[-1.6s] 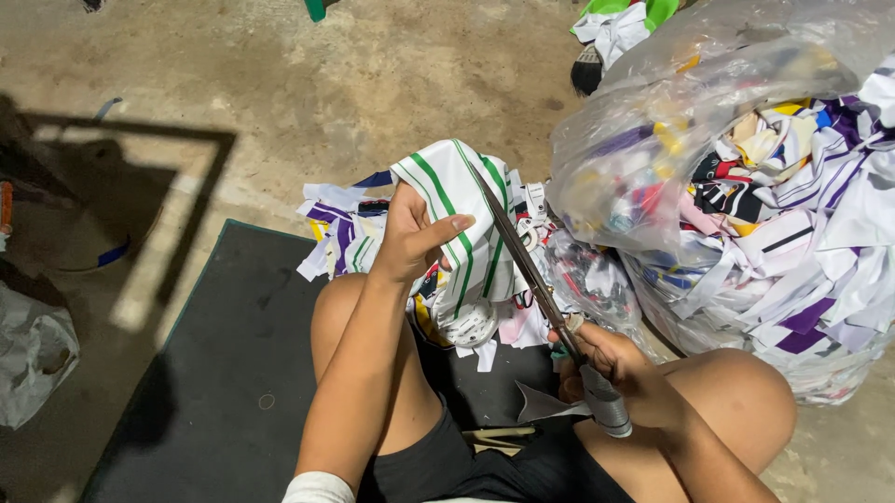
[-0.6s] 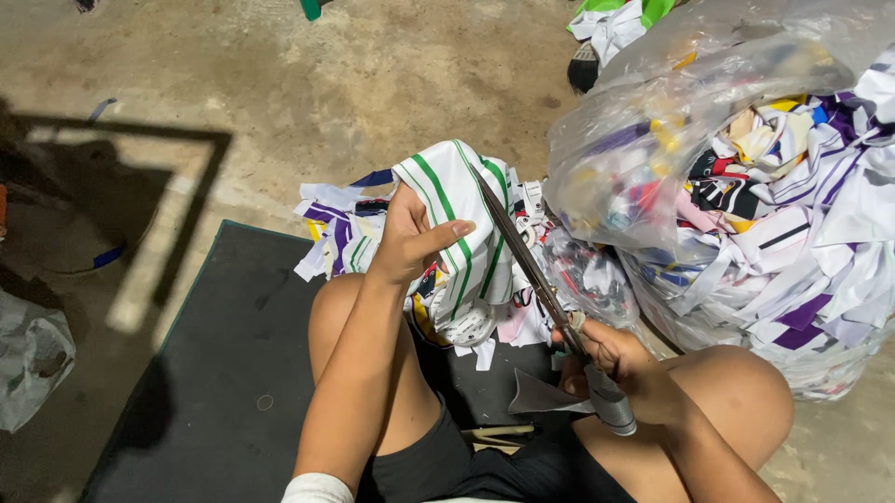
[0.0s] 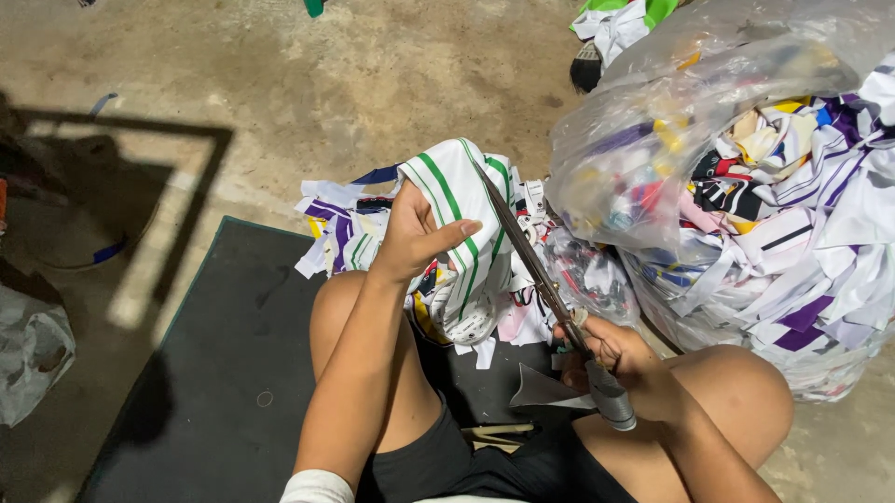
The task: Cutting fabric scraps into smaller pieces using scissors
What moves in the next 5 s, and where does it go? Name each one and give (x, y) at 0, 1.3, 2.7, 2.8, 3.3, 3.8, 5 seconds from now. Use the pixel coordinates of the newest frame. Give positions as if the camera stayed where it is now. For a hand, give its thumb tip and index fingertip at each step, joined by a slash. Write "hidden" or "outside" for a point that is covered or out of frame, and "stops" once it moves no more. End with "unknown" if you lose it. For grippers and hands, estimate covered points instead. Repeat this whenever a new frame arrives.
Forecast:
large metal scissors with cloth-wrapped handle: (552, 299) (561, 298) (610, 178) (606, 176) (579, 274) (552, 327) (546, 309)
white fabric piece with green stripes: (464, 215) (465, 213) (504, 242) (504, 245) (461, 237) (465, 224) (475, 234)
left hand: (478, 227)/(460, 165) (474, 228)/(456, 160) (492, 194)/(488, 230) (487, 194)/(480, 230) (453, 173)/(448, 210) (434, 160)/(414, 199) (436, 173)/(421, 217)
right hand: (566, 374)/(552, 338) (586, 368)/(563, 337) (551, 243)/(587, 210) (556, 249)/(581, 219) (607, 367)/(568, 317) (584, 395)/(554, 340) (561, 408)/(541, 340)

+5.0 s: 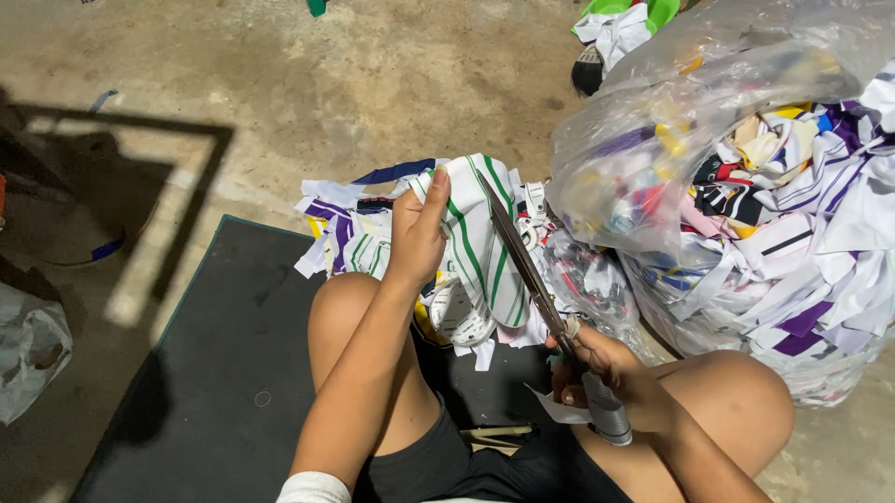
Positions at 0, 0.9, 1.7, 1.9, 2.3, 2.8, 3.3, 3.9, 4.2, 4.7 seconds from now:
large metal scissors with cloth-wrapped handle: (548, 310) (547, 309) (551, 309) (550, 308) (549, 308) (548, 309) (549, 307) (549, 308) (551, 310) (602, 253)
left hand: (440, 173)/(424, 217) (437, 173)/(422, 217) (443, 176)/(427, 218) (441, 174)/(426, 218) (439, 172)/(424, 215) (439, 171)/(422, 216) (439, 172)/(424, 216) (439, 170)/(424, 216) (438, 169)/(424, 213) (445, 166)/(473, 182)
right hand: (563, 410)/(543, 341) (570, 404)/(546, 348) (565, 396)/(551, 354) (563, 390)/(550, 354) (561, 407)/(546, 351) (563, 394)/(549, 357) (560, 380)/(553, 357) (566, 406)/(554, 358) (565, 384)/(556, 359) (583, 334)/(588, 292)

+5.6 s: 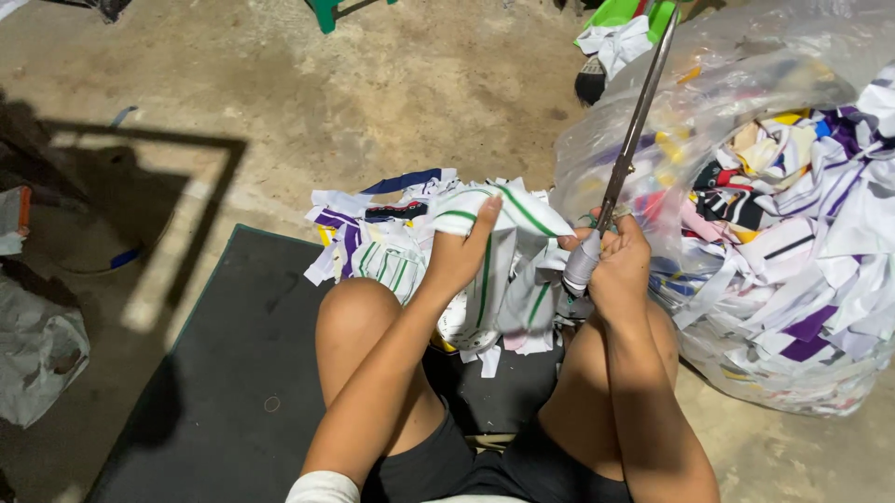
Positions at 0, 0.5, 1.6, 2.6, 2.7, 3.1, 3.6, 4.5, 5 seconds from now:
large metal scissors with cloth-wrapped handle: (617, 179) (586, 186) (557, 224) (560, 257) (561, 281) (558, 329) (560, 332) (555, 323) (552, 316)
white fabric piece with green stripes: (510, 251) (499, 232) (486, 234) (479, 224) (475, 223) (459, 212) (468, 215) (471, 224) (484, 226)
left hand: (498, 205)/(507, 202) (481, 196)/(489, 180) (476, 190)/(479, 182) (454, 179)/(467, 171) (450, 177)/(462, 164) (438, 174)/(450, 174) (445, 179)/(457, 174) (449, 187)/(466, 168) (463, 193)/(478, 170)
right hand: (558, 238)/(590, 212) (541, 251)/(568, 227) (553, 255)/(537, 261) (550, 336)/(546, 281) (564, 366)/(548, 295) (571, 355)/(552, 368) (570, 351)/(551, 361) (574, 375)/(540, 346) (586, 409)/(542, 339)

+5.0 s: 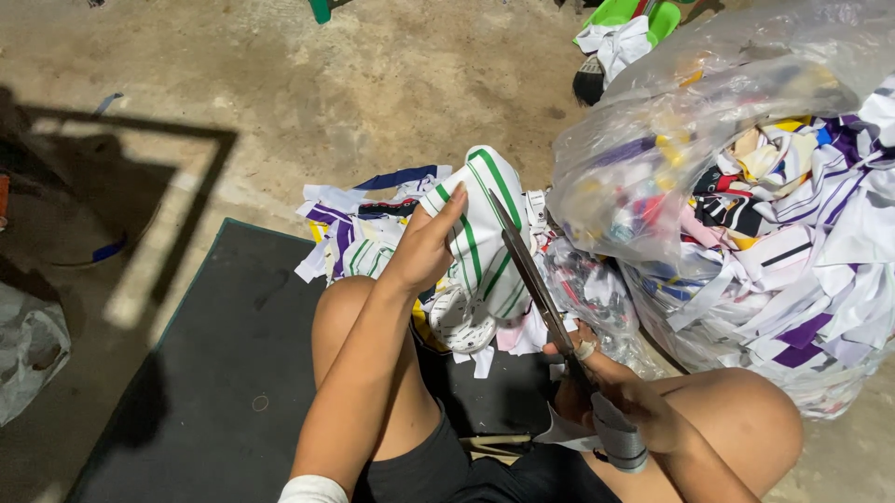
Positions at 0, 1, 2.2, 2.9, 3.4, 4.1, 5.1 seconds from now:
large metal scissors with cloth-wrapped handle: (554, 324) (551, 321) (551, 318) (551, 317) (551, 317) (551, 315) (588, 346)
left hand: (464, 194)/(479, 170) (465, 193)/(487, 175) (458, 189)/(479, 170) (457, 188)/(479, 169) (456, 188)/(476, 168) (454, 188)/(476, 167) (452, 178)/(473, 172)
right hand: (588, 422)/(542, 347) (581, 406)/(546, 338) (568, 415)/(541, 355) (572, 413)/(545, 357) (570, 397)/(546, 356) (572, 382)/(546, 354) (613, 370)/(578, 373)

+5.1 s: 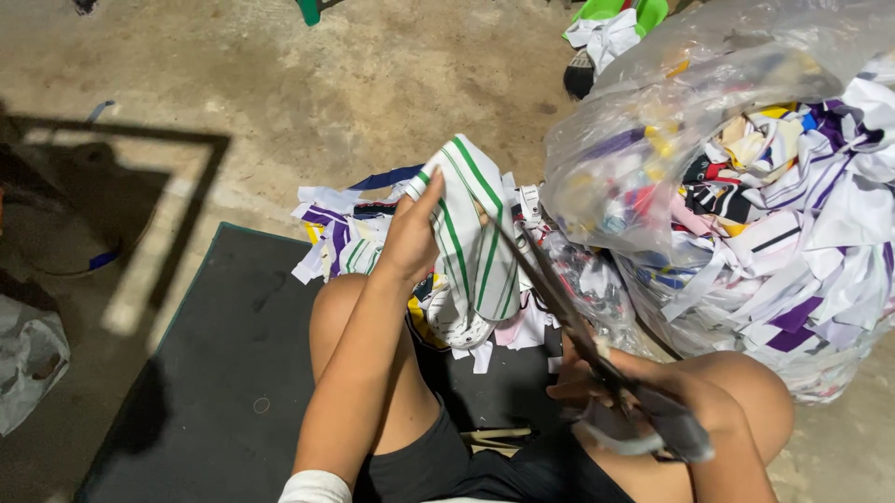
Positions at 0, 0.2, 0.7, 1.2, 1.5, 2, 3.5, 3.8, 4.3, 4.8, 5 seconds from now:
large metal scissors with cloth-wrapped handle: (582, 338) (618, 315) (573, 220) (601, 179) (578, 184) (569, 199) (719, 183) (717, 184) (722, 189) (725, 188) (718, 190)
white fabric piece with green stripes: (471, 224) (466, 212) (512, 274) (502, 240) (493, 226) (475, 251) (544, 277) (540, 288) (559, 280) (556, 284) (551, 284)
left hand: (442, 174)/(464, 168) (436, 172)/(461, 167) (511, 219)/(511, 241) (482, 194)/(487, 183) (497, 201)/(488, 173) (458, 179)/(466, 170) (540, 254)/(545, 242) (557, 271)/(559, 260) (557, 265)/(564, 253) (568, 282)/(570, 261) (560, 255)/(567, 246)
right hand: (607, 361)/(572, 365) (626, 332)/(598, 341) (544, 290)/(561, 258) (541, 245)/(572, 218) (531, 253)/(558, 226) (528, 257)/(547, 232) (612, 235)/(665, 216) (616, 236)/(669, 217) stops

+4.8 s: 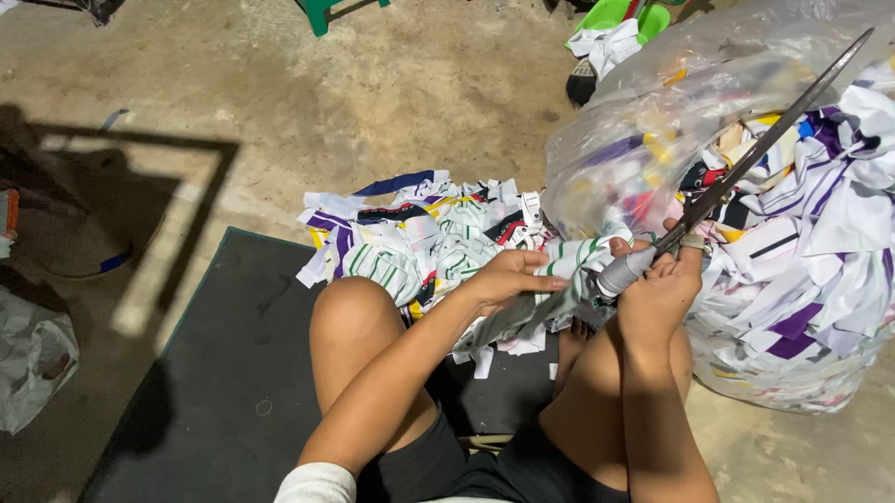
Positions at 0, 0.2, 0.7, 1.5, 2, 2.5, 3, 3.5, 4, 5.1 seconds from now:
large metal scissors with cloth-wrapped handle: (716, 191) (710, 194) (716, 191) (693, 192) (601, 291) (557, 322) (551, 319) (523, 309) (528, 300) (532, 298)
white fabric piece with green stripes: (552, 286) (548, 287) (548, 290) (540, 278) (476, 227) (450, 196) (462, 221) (467, 219) (475, 233) (481, 235)
left hand: (564, 284)/(566, 264) (557, 258)/(563, 250) (557, 268)/(561, 262) (526, 226)/(548, 243) (429, 174)/(467, 178) (408, 174)/(441, 164) (416, 180)/(441, 191) (438, 184)/(444, 174) (455, 200)/(470, 209) (458, 203)/(474, 193)
right hand: (615, 238)/(668, 223) (614, 238)/(662, 224) (614, 239)/(662, 224) (611, 239)/(644, 225) (596, 372)/(595, 336) (579, 354)/(548, 352) (577, 406)/(545, 341) (542, 392)/(524, 335) (535, 371)/(520, 329) (537, 368)/(522, 325)

